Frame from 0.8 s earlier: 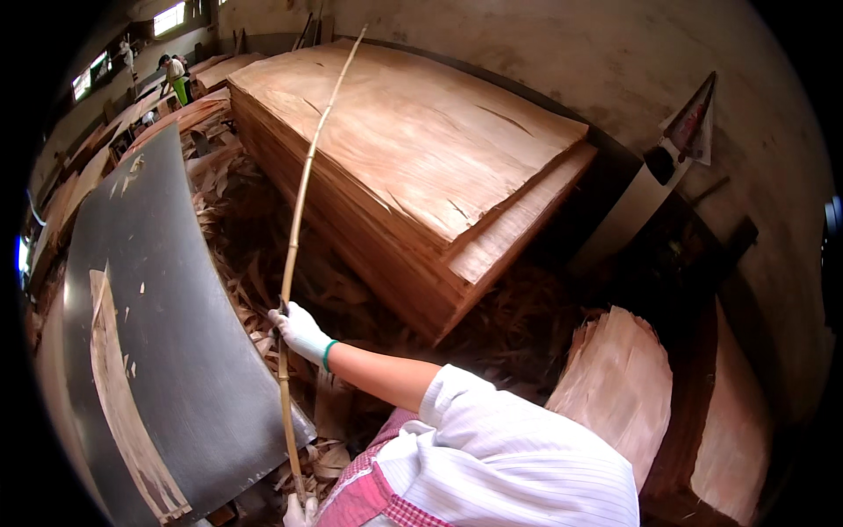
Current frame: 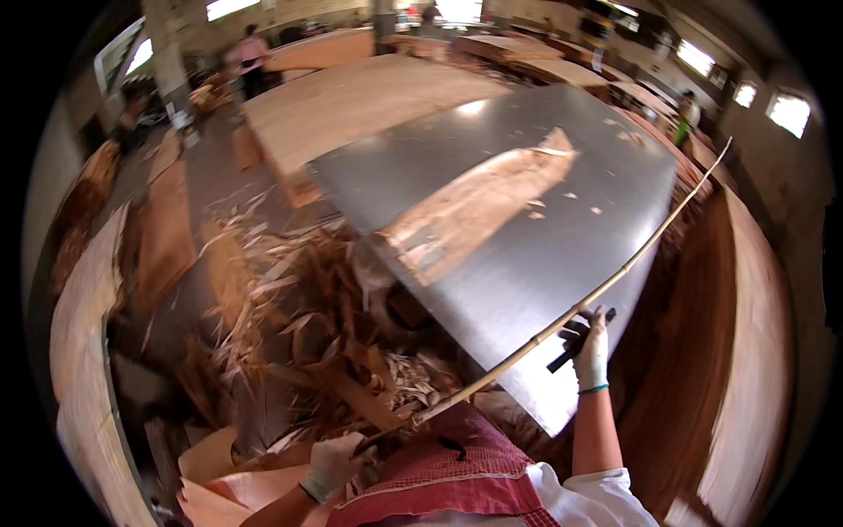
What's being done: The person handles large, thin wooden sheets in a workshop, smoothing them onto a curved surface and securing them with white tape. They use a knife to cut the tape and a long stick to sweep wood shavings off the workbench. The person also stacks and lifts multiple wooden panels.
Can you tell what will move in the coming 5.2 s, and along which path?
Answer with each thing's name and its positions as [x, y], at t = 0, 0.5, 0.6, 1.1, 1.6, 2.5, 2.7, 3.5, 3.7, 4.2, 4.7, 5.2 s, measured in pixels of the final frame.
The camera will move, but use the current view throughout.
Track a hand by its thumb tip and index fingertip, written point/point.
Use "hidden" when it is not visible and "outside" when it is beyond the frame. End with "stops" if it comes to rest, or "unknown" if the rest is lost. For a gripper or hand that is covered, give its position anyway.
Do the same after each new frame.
long bamboo stick: [580, 306] [403, 188] [391, 181] [354, 156] [394, 150] [493, 169] [499, 141] stops
narrow scrap strip of veneer: [477, 207] [477, 207] [486, 206] [325, 219] hidden hidden hidden hidden hidden hidden hidden hidden
small dark knife: [576, 344] [533, 228] [505, 229] [323, 239] [296, 199] [415, 170] [338, 124] [241, 64] [249, 61] [288, 135] [289, 141] [290, 146]
bunch of large veneer sheets: [375, 108] [375, 108] [375, 108] [375, 108] [375, 108] [375, 108] [375, 108] [375, 108] [375, 108] [375, 108] [327, 149] [329, 149]
left hand: [375, 450]/[363, 445] [272, 337]/[266, 335] [267, 320]/[262, 319] [246, 262]/[242, 266] [250, 229]/[248, 234] [252, 187]/[256, 193] [244, 189]/[248, 195] [250, 151]/[251, 154] [250, 152]/[250, 155] [262, 144]/[262, 146] [257, 160]/[257, 163] [296, 152]/[292, 154]
right hand: [605, 307]/[578, 313] [525, 235]/[529, 235] [502, 238]/[507, 237] [316, 238]/[312, 244] [288, 200]/[290, 206] [410, 167]/[411, 175] [346, 108]/[343, 118] [236, 50]/[236, 49] [242, 47]/[242, 42] [287, 133]/[287, 136] [301, 181]/[296, 181] [290, 143]/[292, 147]

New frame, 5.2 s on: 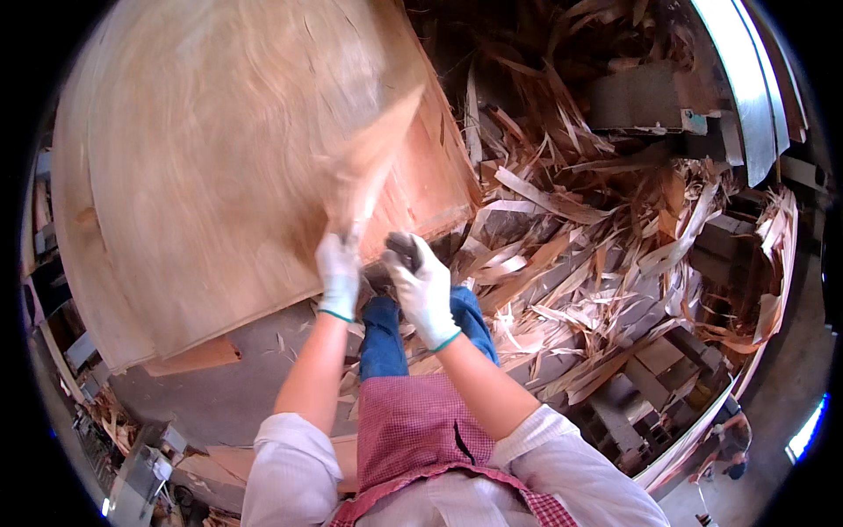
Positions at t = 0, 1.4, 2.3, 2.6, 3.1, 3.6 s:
small dark knife: [402, 249] [470, 199] [326, 246] [281, 260] [293, 265] [301, 268]
bunch of large veneer sheets: [270, 145] [286, 134] [294, 105] [287, 71] [203, 108] [194, 119]
left hand: [356, 230]/[349, 244] [357, 229]/[354, 219] [295, 152]/[298, 155] [288, 180]/[273, 178] [96, 273]/[102, 259] [168, 312]/[162, 303]
right hand: [390, 251]/[396, 240] [466, 207]/[474, 194] [329, 253]/[329, 232] [279, 276]/[283, 240] [450, 312]/[448, 313] [288, 278]/[307, 273]

